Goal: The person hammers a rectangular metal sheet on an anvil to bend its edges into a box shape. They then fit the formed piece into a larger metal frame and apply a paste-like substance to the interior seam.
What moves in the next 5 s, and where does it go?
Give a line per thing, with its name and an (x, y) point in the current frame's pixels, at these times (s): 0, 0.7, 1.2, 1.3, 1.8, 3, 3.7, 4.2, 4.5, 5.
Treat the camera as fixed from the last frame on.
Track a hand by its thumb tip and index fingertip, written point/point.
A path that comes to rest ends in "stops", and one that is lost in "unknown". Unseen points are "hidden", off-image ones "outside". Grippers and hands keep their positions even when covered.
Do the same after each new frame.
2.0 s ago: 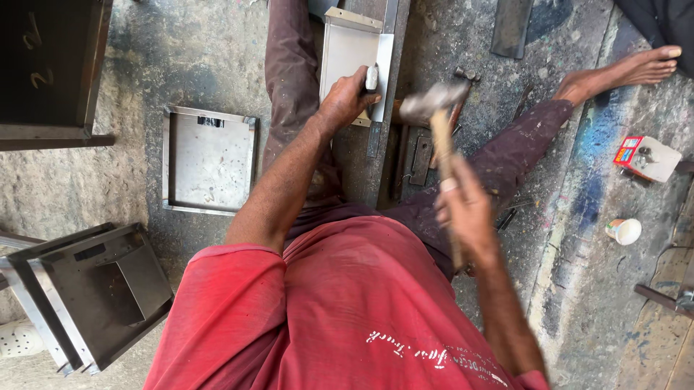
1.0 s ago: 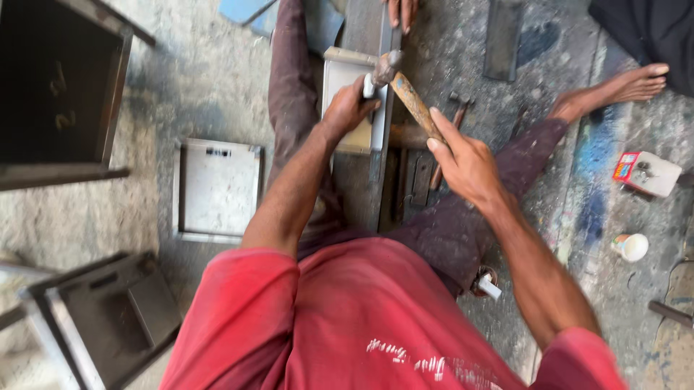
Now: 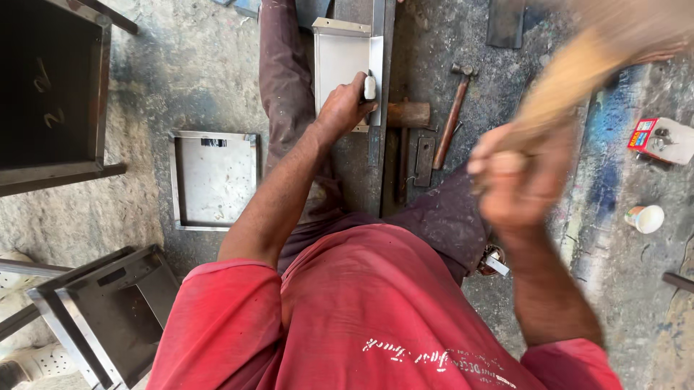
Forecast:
small rectangular sheet-metal tray: (346, 71) (346, 71) (340, 79) (338, 78) (340, 57) (370, 50) (370, 55) (365, 44) (366, 52) (362, 47)
large ball-peen hammer with tan handle: (564, 81) (404, 218) (400, 216) (400, 216) (400, 216) (410, 33) (410, 44) (446, 57) (416, 92) (407, 75)
wide flat steel chisel: (370, 92) (382, 110) (433, 166) (427, 165) (368, 146) stops
left hand: (374, 105)/(364, 84) (383, 121)/(382, 103) (352, 148)/(355, 130) (342, 135)/(348, 123) (353, 100)/(351, 91) (370, 111)/(371, 80) (367, 112)/(370, 79) (367, 103)/(367, 75) stops
right hand: (491, 151)/(521, 105) (410, 200)/(411, 184) (441, 169)/(438, 166) (433, 168)/(430, 165) (373, 137)/(379, 137) (422, 43)/outside (417, 68)/(420, 21) (431, 79)/(448, 34) (414, 112)/(421, 72) (407, 89)/(412, 48)

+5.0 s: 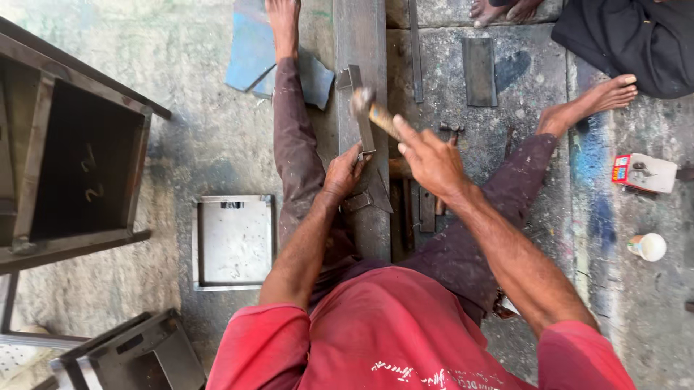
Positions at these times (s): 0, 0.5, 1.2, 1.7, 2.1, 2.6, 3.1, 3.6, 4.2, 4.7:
small rectangular sheet-metal tray: (360, 115) (362, 108) (363, 109) (363, 114) (361, 101) (365, 102) (365, 102) (364, 101) (365, 118) (342, 126)
large ball-peen hammer with tan handle: (401, 134) (409, 86) (402, 106) (411, 118) (408, 142) (412, 155) (403, 103) (401, 77) (454, 189) (414, 258)
left hand: (367, 158)/(363, 139) (367, 157)/(364, 139) (367, 157)/(363, 138) (367, 156)/(362, 140) (370, 154)/(364, 140) (371, 152)/(368, 138) (372, 151)/(368, 134) (372, 150)/(368, 135) (347, 166)/(357, 155) (341, 171)/(347, 162)
right hand: (403, 145)/(403, 113) (403, 101)/(408, 65) (400, 112)/(401, 80) (408, 133)/(410, 101) (414, 154)/(412, 123) (418, 170)/(417, 140) (411, 121)/(411, 89) (404, 89)/(404, 55) (446, 188)/(453, 162) (410, 261)/(405, 245)

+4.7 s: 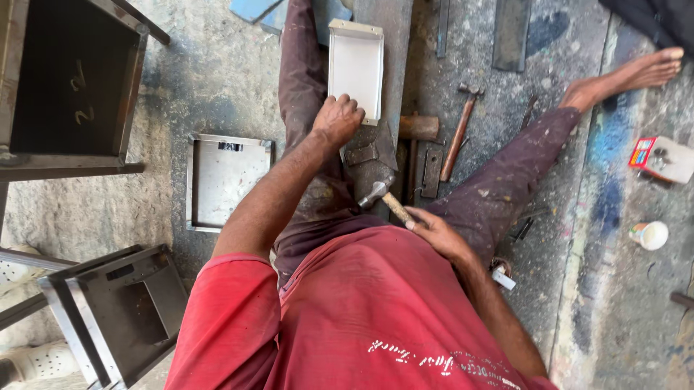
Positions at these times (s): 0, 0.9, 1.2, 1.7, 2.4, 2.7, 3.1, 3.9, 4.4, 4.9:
large ball-peen hammer with tan handle: (412, 222) (414, 223) (414, 224) (447, 211) outside (402, 43) outside (471, 43) (400, 84) (394, 74)
wide flat steel chisel: (373, 152) (372, 153) (339, 80) (367, 55) (371, 55) (375, 56) (371, 74) (362, 78) (362, 86) (370, 89)
left hand: (348, 124)/(356, 116) (367, 159)/(357, 149) (338, 80)/(330, 84) (379, 59)/(368, 42) (385, 64)/(382, 40) (386, 67)/(383, 46) (381, 87)/(376, 67) (375, 93)/(370, 76) (375, 106)/(373, 80) (377, 108)/(376, 89)
right hand: (408, 224)/(405, 209) (407, 224)/(404, 214) (410, 227)/(408, 215) (443, 222)/(448, 198) (435, 0)/outside (421, 61)/(413, 32) (469, 32)/outside (473, 77)/(487, 26) (414, 105)/(401, 72) (420, 102)/(416, 63)

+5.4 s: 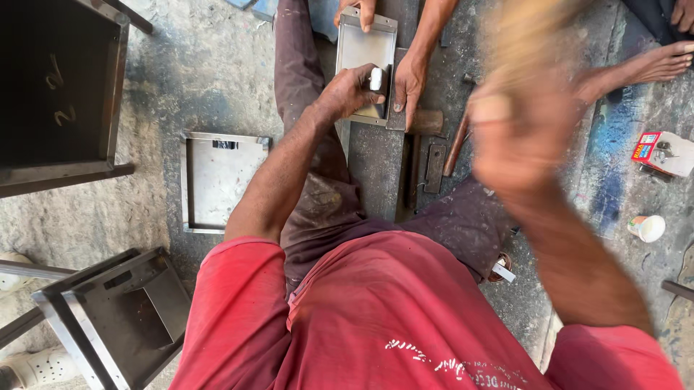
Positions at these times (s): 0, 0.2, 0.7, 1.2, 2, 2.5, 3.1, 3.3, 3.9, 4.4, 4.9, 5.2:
large ball-peen hammer with tan handle: (526, 38) (429, 95) (425, 97) (425, 84) outside outside (456, 193) (433, 232) (443, 254) (440, 250) (445, 247) (446, 251)
wide flat steel chisel: (378, 85) (376, 85) (375, 83) (377, 74) (376, 54) (379, 59) (377, 63) (365, 82) (373, 183) stops
left hand: (382, 101)/(378, 83) (382, 101)/(381, 75) (381, 100)/(379, 76) (385, 89)/(384, 61) (390, 70)/(390, 45) (394, 72)/(391, 45) (388, 71)/(379, 50) (369, 91)/(366, 84) (371, 174)/(355, 162) (344, 71)/(323, 60) (344, 68)/(336, 68) (361, 82)/(355, 68)
right hand: (473, 104)/(488, 66) (433, 117)/(437, 74) (434, 120)/(432, 78) (441, 104)/(435, 67) (495, 24)/outside (486, 22)/outside (444, 194)/(449, 165) (423, 228)/(419, 208) (426, 251)/(421, 241) (426, 255)/(421, 253) (427, 260)/(425, 257) (427, 258)/(425, 250)

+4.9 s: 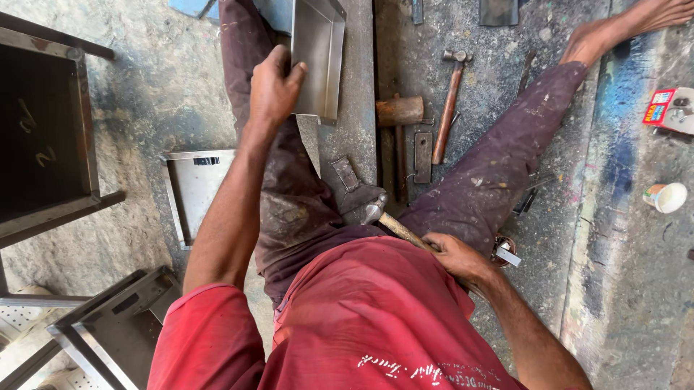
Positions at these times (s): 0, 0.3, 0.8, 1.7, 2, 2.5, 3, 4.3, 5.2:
small rectangular sheet-metal tray: (318, 58) (332, 55) (326, 56) (330, 59) (332, 58) (326, 60) (327, 55) (329, 48) (331, 44)
small hammer with reddish handle: (448, 108) (448, 108) (450, 100) (392, 125) (378, 120) (375, 115) (370, 106) (383, 58) (395, 33)
left hand: (302, 66)/(294, 67) (324, 77)/(317, 62) (315, 74)/(307, 63) (319, 33)/(319, 32) (320, 34)/(316, 32) (320, 36)/(316, 39) (317, 29)/(309, 20) (317, 34)/(323, 6) (316, 35)/(317, 3)
right hand: (419, 254)/(419, 250) (420, 252)/(419, 242) (426, 134)/(445, 127) (411, 169)/(412, 139) (401, 165)/(396, 138) (400, 159)/(396, 132) (394, 154)/(392, 127) (396, 115)/(403, 81) (425, 76)/(416, 45)

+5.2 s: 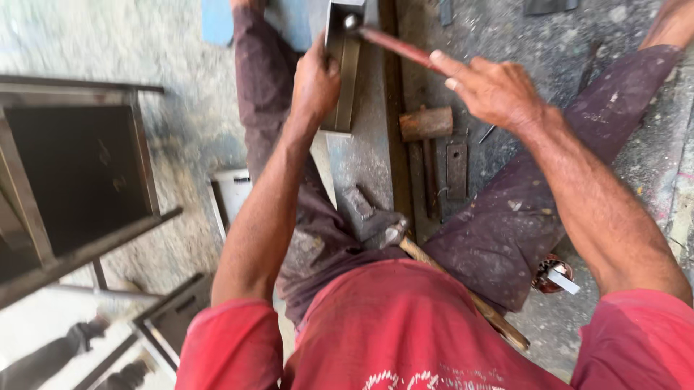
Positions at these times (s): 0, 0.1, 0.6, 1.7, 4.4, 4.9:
small rectangular sheet-metal tray: (343, 67) (343, 67) (341, 72) (334, 85) hidden (350, 89)
small hammer with reddish handle: (408, 51) (407, 54) (404, 86) (430, 115) (405, 121) (406, 78)
left hand: (329, 57)/(328, 24) (328, 58)/(329, 27) (332, 53)/(333, 30) (329, 76)/(311, 73) unknown
right hand: (451, 89)/(437, 57) (446, 89)/(433, 57) (437, 123)/(425, 94) (459, 163)/(458, 128) (445, 158)/(429, 128) (435, 124)/(428, 88)

